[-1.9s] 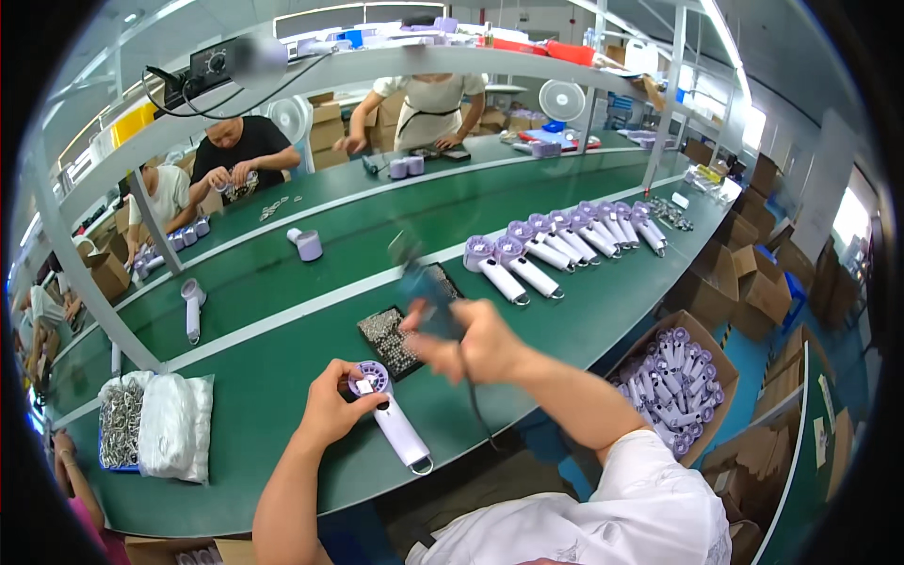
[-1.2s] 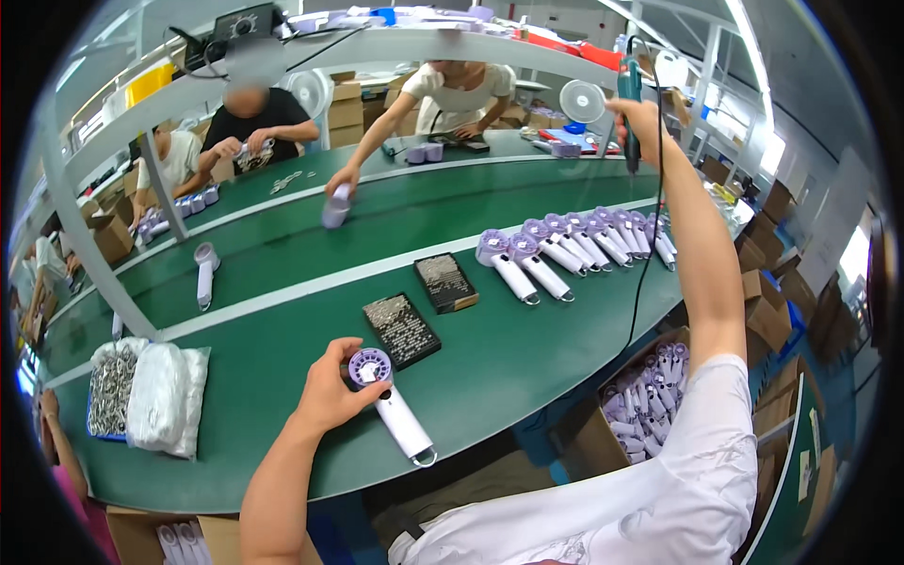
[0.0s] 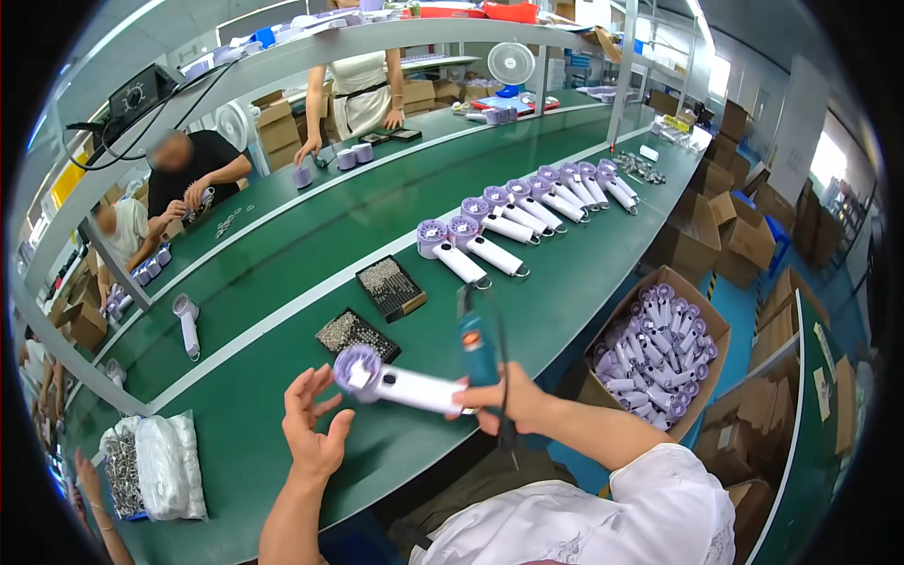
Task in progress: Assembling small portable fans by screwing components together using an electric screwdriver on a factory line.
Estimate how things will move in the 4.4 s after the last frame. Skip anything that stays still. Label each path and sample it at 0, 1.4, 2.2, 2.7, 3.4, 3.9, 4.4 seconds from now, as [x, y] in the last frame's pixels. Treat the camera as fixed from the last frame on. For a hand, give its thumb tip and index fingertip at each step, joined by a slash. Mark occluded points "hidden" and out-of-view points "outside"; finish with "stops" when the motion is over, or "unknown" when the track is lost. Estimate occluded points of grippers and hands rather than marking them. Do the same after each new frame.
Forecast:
teal electric screwdriver: [480, 360] [585, 50] [682, 246] [673, 234] [672, 223] [659, 240] [679, 219]
white and purple handheld fan: [400, 384] [558, 28] [646, 224] [643, 211] [642, 203] [629, 205] [645, 201]
left hand: [353, 408]/[312, 371] [287, 383]/[289, 376] [270, 387]/[281, 383] [266, 388]/[278, 388] [265, 391]/[275, 394] [268, 396]/[274, 399] [305, 377]/[304, 386]
right hand: [459, 394]/[460, 393] [564, 31]/[570, 33] [666, 236]/[665, 241] [662, 222]/[663, 226] [659, 212]/[660, 216] [651, 218]/[652, 221] [667, 204]/[665, 211]

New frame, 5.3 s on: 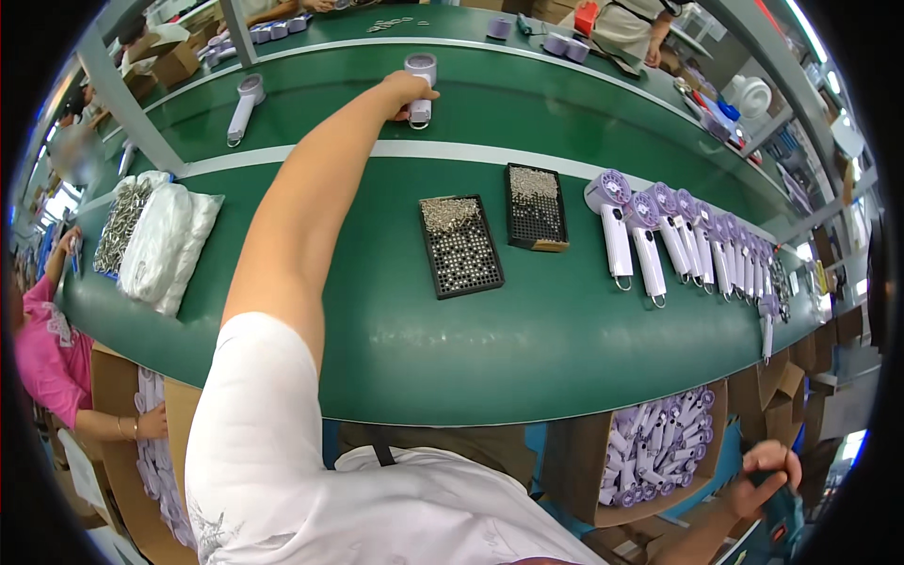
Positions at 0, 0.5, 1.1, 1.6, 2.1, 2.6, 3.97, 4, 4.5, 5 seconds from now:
teal electric screwdriver: [777, 516] [682, 212] [590, 203] [582, 201] [574, 201] [570, 196] [504, 271] [507, 270] [489, 288] [494, 296]
white and purple handheld fan: [421, 89] [367, 188] [390, 232] [387, 232] [392, 232] [391, 232] [428, 247] stops
left hand: [435, 94]/[419, 94] [392, 205]/[382, 216] [399, 261]/[400, 256] [398, 261]/[398, 257] [400, 261]/[400, 257] [401, 262]/[401, 259] [422, 278]/[419, 275] [422, 278]/[420, 275] stops
right hand: [780, 481]/[786, 448] [692, 178]/[656, 161] [568, 170]/[548, 171] [548, 172]/[538, 176] [540, 173]/[531, 175] [530, 175]/[524, 177] [527, 234]/[470, 243] [526, 232]/[470, 241] [433, 266]/[444, 257] [409, 292]/[424, 286]

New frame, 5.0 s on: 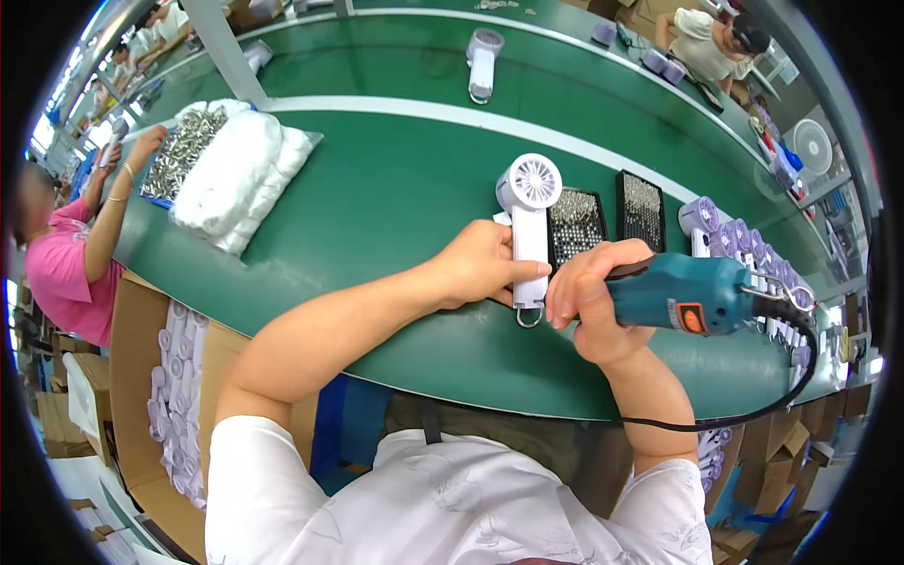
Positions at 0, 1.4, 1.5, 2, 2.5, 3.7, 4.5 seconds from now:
teal electric screwdriver: [661, 294] [558, 227] [565, 225] [721, 237] [702, 231] [708, 276] [678, 253]
white and purple handheld fan: [530, 234] [493, 312] [488, 312] [521, 317] [524, 317] [535, 346] [537, 346]
left hand: [546, 267]/[539, 262] [498, 294]/[524, 222] [496, 293]/[523, 230] [516, 296]/[525, 237] [520, 297]/[528, 238] [535, 326]/[548, 264] [537, 326]/[546, 272]
right hand: [582, 273]/[592, 270] [533, 254]/[533, 242] [539, 245]/[539, 240] [713, 202]/[691, 194] [680, 203]/[662, 195] [750, 238]/[707, 214] [619, 222]/[595, 219]

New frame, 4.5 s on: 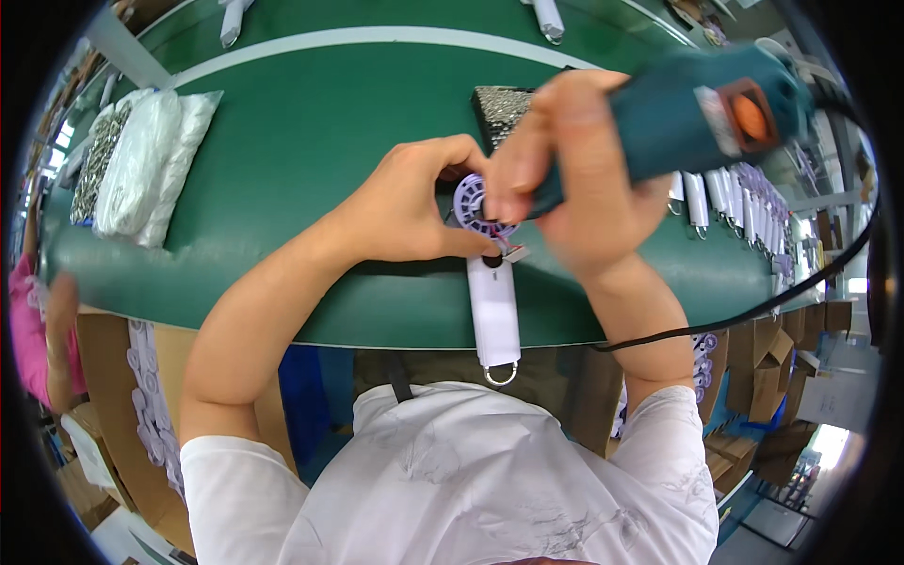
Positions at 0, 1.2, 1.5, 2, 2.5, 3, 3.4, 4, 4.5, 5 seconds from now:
teal electric screwdriver: [657, 130] [729, 132] [722, 131] [718, 128] [708, 102] [741, 148] [707, 170] [661, 125] [606, 80] [687, 126]
white and purple handheld fan: [492, 271] [481, 266] [484, 266] [484, 266] [487, 266] [502, 280] stops
left hand: [487, 248]/[486, 183] [477, 246]/[477, 173] [477, 249]/[481, 173] [477, 248]/[480, 173] [478, 247]/[482, 171] [497, 262]/[494, 183] stops
right hand: [565, 94]/[531, 97] [716, 93]/[703, 96] [712, 93]/[699, 94] [707, 91]/[694, 92] [683, 70]/[672, 81] [750, 106]/[723, 92] [709, 121]/[668, 108] [557, 87]/[561, 90] [498, 88]/[509, 92] [648, 84]/[631, 87]

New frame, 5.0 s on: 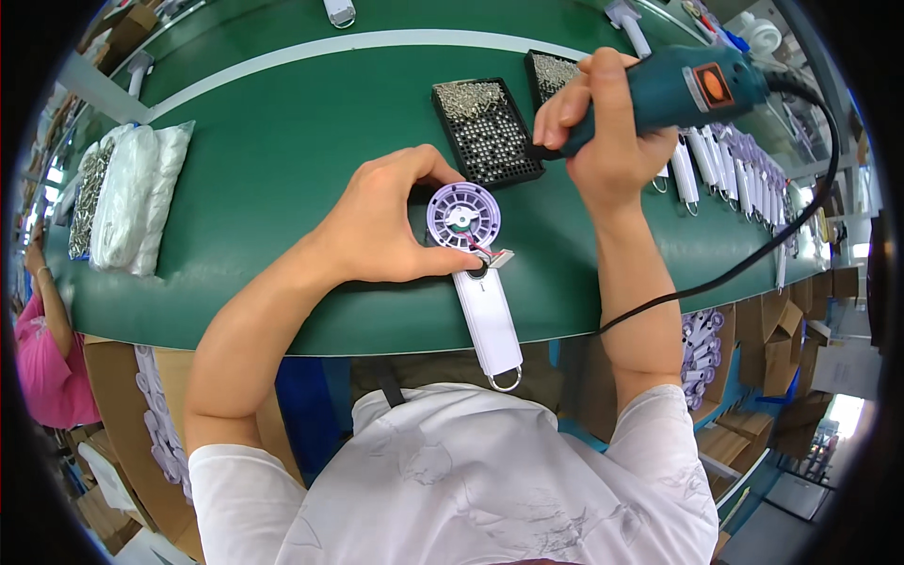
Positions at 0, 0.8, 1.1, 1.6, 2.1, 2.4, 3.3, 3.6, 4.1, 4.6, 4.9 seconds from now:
teal electric screwdriver: [653, 99] [620, 82] [643, 96] [680, 143] [644, 116] [613, 107] [515, 282] [498, 295] [777, 297] [771, 265] [778, 268]
white and purple handheld fan: [479, 280] [480, 280] [481, 281] [486, 280] [488, 281] [488, 279] [480, 259] [482, 244] [785, 275] [769, 250] [771, 252]
left hand: [470, 263]/[452, 188] [469, 261]/[452, 186] [470, 262]/[452, 188] [472, 261]/[460, 190] [472, 261]/[458, 190] [475, 261]/[461, 191] [466, 243]/[443, 189] [447, 233]/[431, 181] [385, 145]/[395, 155] [356, 140]/[369, 160] [350, 146]/[361, 162]
right hand: [603, 59]/[587, 66] [547, 60]/[543, 71] [586, 59]/[569, 61] [717, 91]/[630, 61] [598, 63]/[545, 64] [508, 106]/[505, 121] [505, 312]/[532, 258] [518, 323]/[542, 298] [764, 311]/[773, 315] [761, 277]/[770, 281] [769, 271]/[777, 270]

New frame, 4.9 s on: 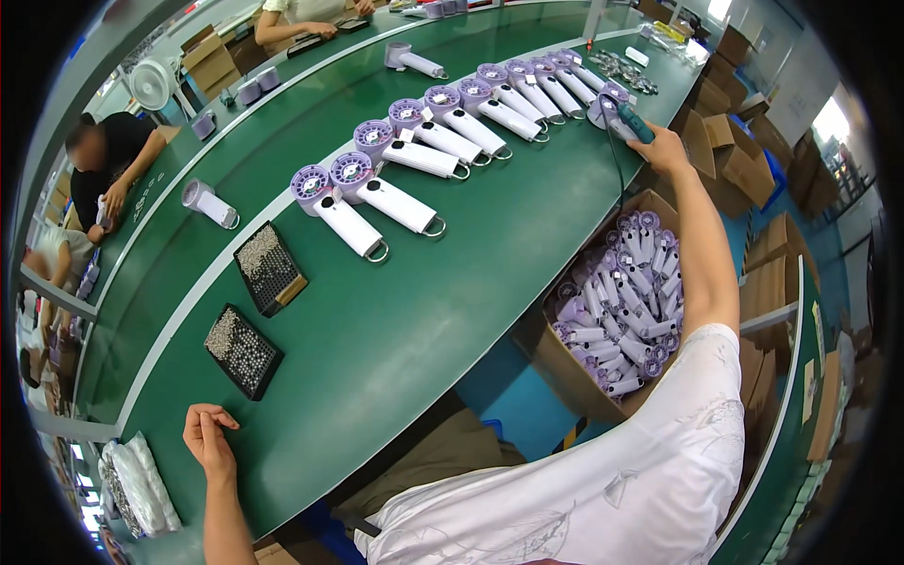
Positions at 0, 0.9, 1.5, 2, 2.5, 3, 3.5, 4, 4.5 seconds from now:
teal electric screwdriver: [638, 127] [668, 153] [677, 308] [201, 368] [183, 336] [203, 320] [194, 335] [192, 337] [180, 405]
white and purple handheld fan: [209, 203] [209, 203] [214, 184] [185, 365] [215, 352] [238, 359] [238, 360] [241, 356] [256, 352]
left hand: [201, 409]/[217, 410] [222, 204]/[217, 234] [198, 192]/[211, 196] [165, 420]/[174, 385] [195, 388]/[209, 384] [222, 393]/[232, 390] [221, 394]/[231, 392] [219, 389]/[235, 390] [233, 388]/[246, 391]
right hand: [632, 142]/[641, 128] [644, 156]/[650, 138] [653, 314]/[621, 268] [196, 412]/[203, 387] [165, 345]/[180, 346] [184, 296]/[182, 313] [176, 329]/[184, 332] [182, 351]/[191, 356] [166, 373]/[155, 388]

